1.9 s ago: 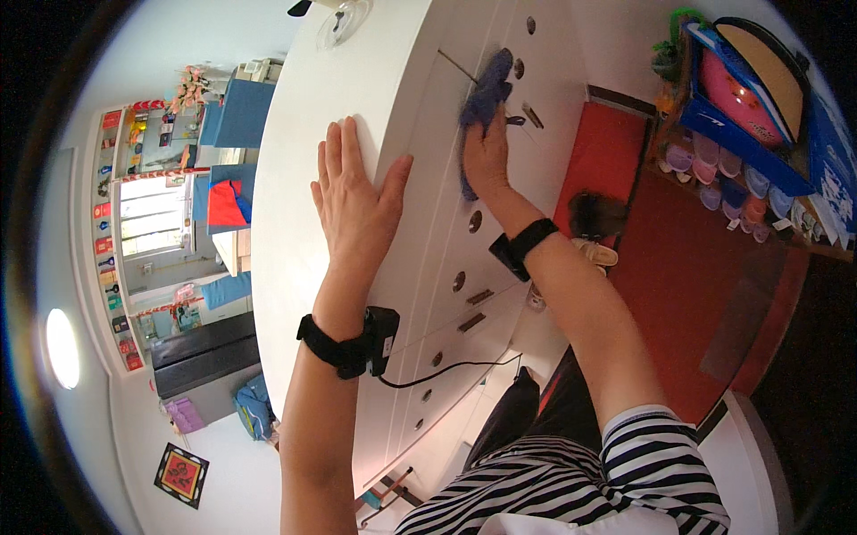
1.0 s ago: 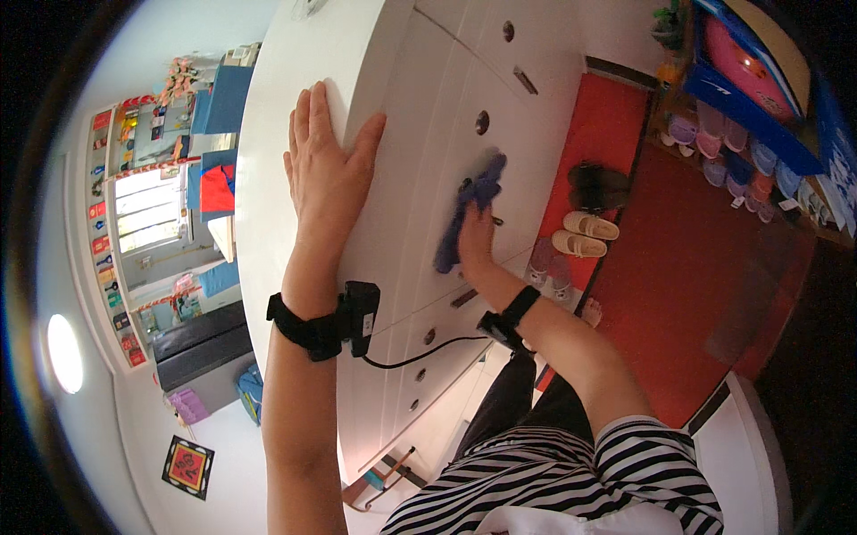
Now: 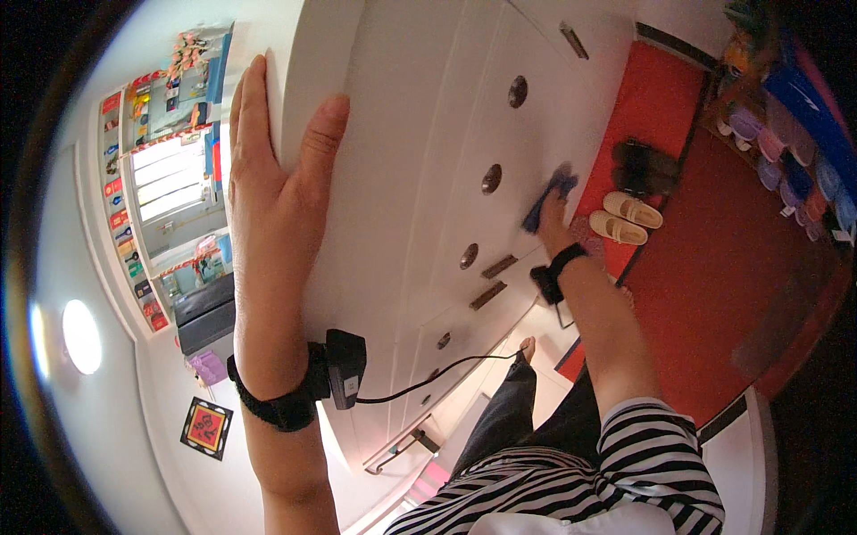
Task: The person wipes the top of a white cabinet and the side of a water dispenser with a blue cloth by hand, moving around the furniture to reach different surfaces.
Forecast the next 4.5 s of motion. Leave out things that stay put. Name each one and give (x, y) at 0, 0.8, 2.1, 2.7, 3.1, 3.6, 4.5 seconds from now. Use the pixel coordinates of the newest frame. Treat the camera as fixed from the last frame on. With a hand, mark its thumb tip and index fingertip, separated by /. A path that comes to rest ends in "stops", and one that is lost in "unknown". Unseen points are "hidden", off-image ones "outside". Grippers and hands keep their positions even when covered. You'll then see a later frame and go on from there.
blue cleaning cloth: (550, 195) (455, 220) (495, 305) (433, 306) (389, 169) outside hidden
left hand: (347, 107)/(270, 72) (319, 88)/(264, 64) (376, 390)/(298, 307) (376, 359)/(303, 291) (347, 216)/(280, 163) outside outside
right hand: (552, 188)/(551, 191) (444, 221)/(445, 207) (479, 309)/(491, 298) (425, 315)/(430, 302) (380, 225)/(374, 169) outside unknown

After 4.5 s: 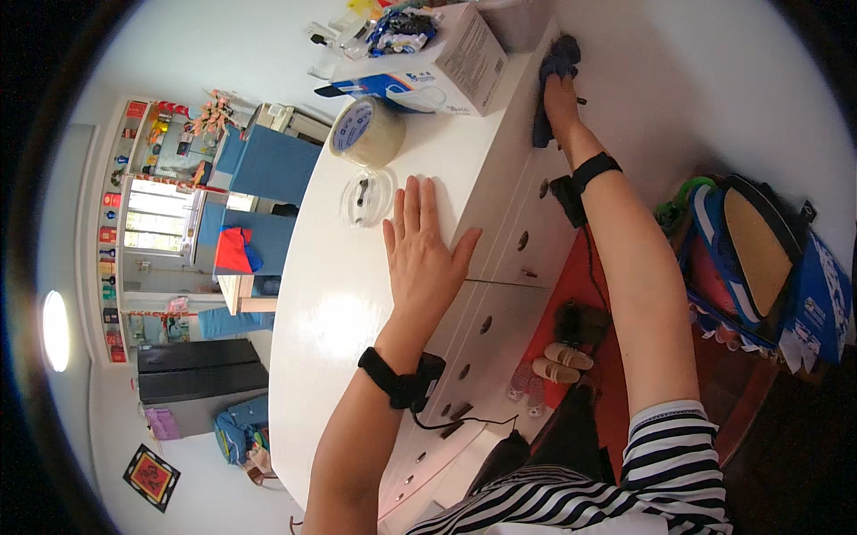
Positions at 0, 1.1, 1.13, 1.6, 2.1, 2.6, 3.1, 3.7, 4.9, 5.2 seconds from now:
blue cleaning cloth: (554, 74) (570, 119) (569, 122) (541, 227) (533, 157) (532, 236) (503, 247) (510, 277) (550, 245) (541, 159)
left hand: (472, 230)/(426, 182) (473, 236)/(422, 184) (473, 236)/(422, 184) (467, 230)/(422, 181) (467, 227)/(420, 180) (465, 232)/(415, 185) (472, 214)/(424, 169) (461, 219)/(418, 177) (424, 224)/(384, 215) (429, 227)/(382, 225)
right hand: (549, 76)/(558, 76) (567, 114)/(572, 120) (569, 116)/(572, 122) (544, 216)/(539, 219) (531, 157)/(542, 147) (532, 219)/(531, 222) (491, 253)/(504, 247) (504, 292)/(509, 276) (551, 231)/(547, 231) (538, 187)/(553, 167)

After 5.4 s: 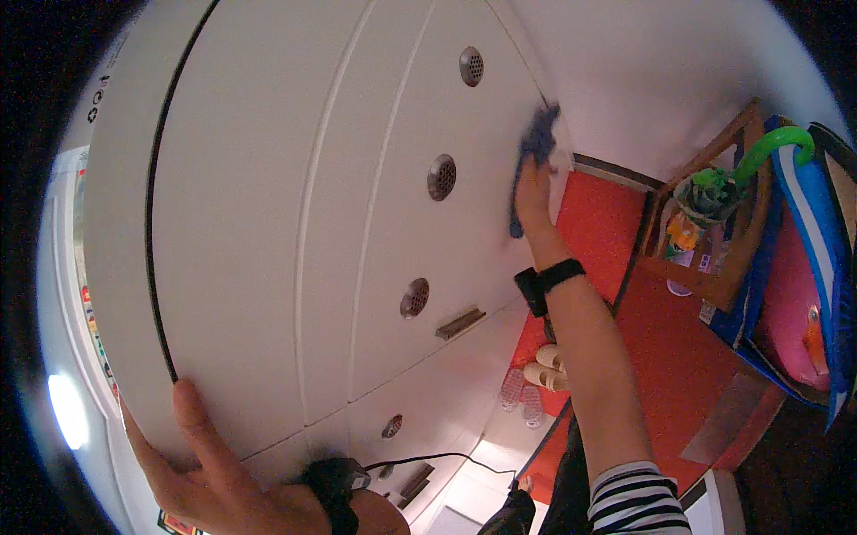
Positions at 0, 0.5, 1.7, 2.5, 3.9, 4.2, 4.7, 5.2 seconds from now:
blue cleaning cloth: (536, 150) (495, 55) (519, 285) (505, 333) (467, 391) (421, 420) (462, 432) (416, 490)
left hand: (172, 385)/(135, 385) (190, 380)/(131, 391) (180, 452)/(142, 408) (176, 401)/(133, 371) outside outside outside outside
right hand: (522, 162)/(531, 154) (485, 94)/(506, 63) (501, 281)/(516, 274) (497, 331)/(503, 326) (449, 386)/(461, 372) (412, 438)/(422, 410) (455, 434)/(458, 427) (408, 482)/(401, 484)

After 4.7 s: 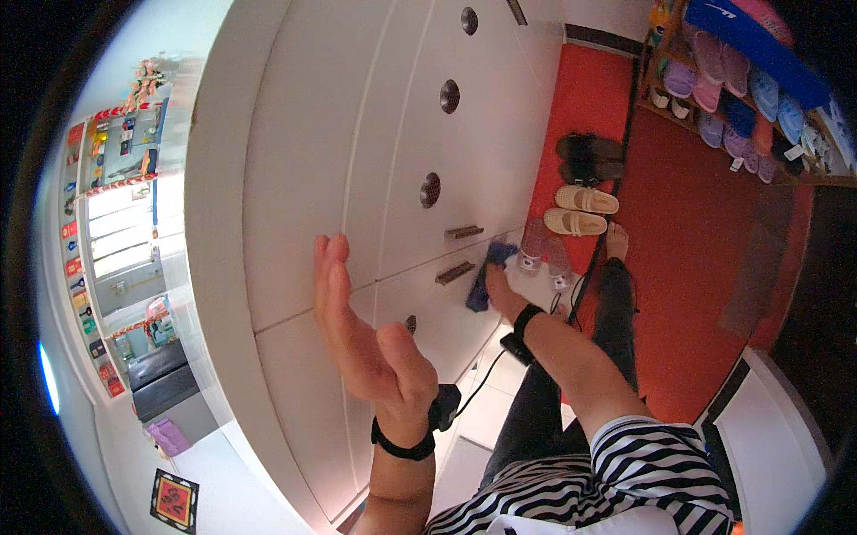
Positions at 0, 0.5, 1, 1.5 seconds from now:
blue cleaning cloth: (490, 270) (446, 326) (440, 294) (773, 212)
left hand: (387, 318)/(335, 257) (342, 383)/(295, 314) (312, 534)/(208, 489) unknown
right hand: (484, 270)/(484, 267) (435, 312)/(426, 316) (430, 276)/(407, 275) (804, 185)/(748, 154)

